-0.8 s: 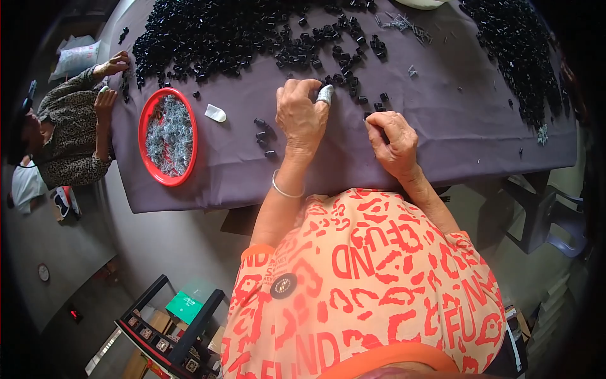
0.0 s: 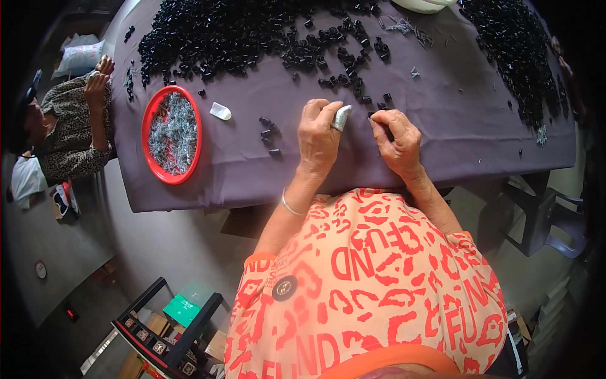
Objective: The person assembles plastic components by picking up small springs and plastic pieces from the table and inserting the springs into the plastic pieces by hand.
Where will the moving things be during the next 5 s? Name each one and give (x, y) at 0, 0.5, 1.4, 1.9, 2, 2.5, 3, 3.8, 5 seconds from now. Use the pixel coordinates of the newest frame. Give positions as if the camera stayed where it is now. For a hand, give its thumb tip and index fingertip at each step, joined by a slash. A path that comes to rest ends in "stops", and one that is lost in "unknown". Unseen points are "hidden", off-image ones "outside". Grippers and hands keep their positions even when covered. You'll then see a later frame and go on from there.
small black plastic cap piece: (326, 103) (331, 108) (331, 108) (331, 108) (331, 108) (331, 108) (331, 108) (331, 108) (353, 131)
small black plastic piece: hidden hidden (316, 90) (342, 138) (342, 140) (339, 148) (337, 147) (333, 145) (322, 138)
small metal spring: hidden hidden (370, 115) (345, 137) (346, 140) hidden hidden (335, 145) (327, 137)
left hand: (338, 113)/(338, 101) (313, 88)/(309, 75) (313, 96)/(313, 93) (336, 143)/(337, 135) (337, 147)/(339, 139) (334, 155)/(333, 147) (333, 154)/(333, 147) (326, 149)/(328, 144) (314, 144)/(318, 136)
right hand: (375, 121)/(376, 118) (374, 122)/(376, 119) (374, 121)/(376, 117) (353, 141)/(353, 135) (352, 144)/(353, 137) (350, 152)/(349, 147) (348, 151)/(346, 146) (342, 147)/(340, 140) (364, 128)/(355, 120)

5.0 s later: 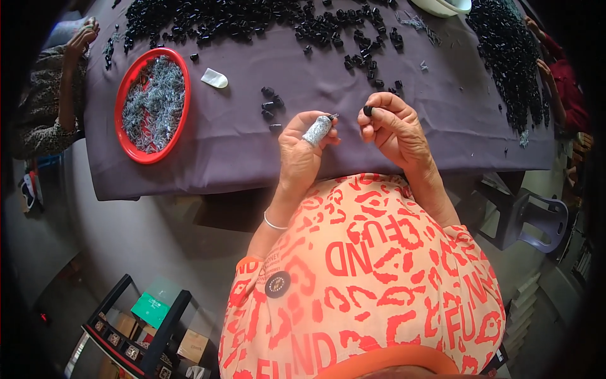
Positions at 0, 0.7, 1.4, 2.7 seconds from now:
small black plastic cap piece: (367, 111) (372, 115) (366, 113) (356, 128)
small black plastic piece: (329, 117) (331, 117) (333, 117) (349, 130)
left hand: (321, 122)/(325, 114) (320, 121)/(324, 116) (324, 122)/(326, 115) (345, 135)/(343, 128)
right hand: (377, 110)/(369, 101) (383, 112)/(371, 104) (366, 118)/(364, 108) (359, 135)/(357, 125)

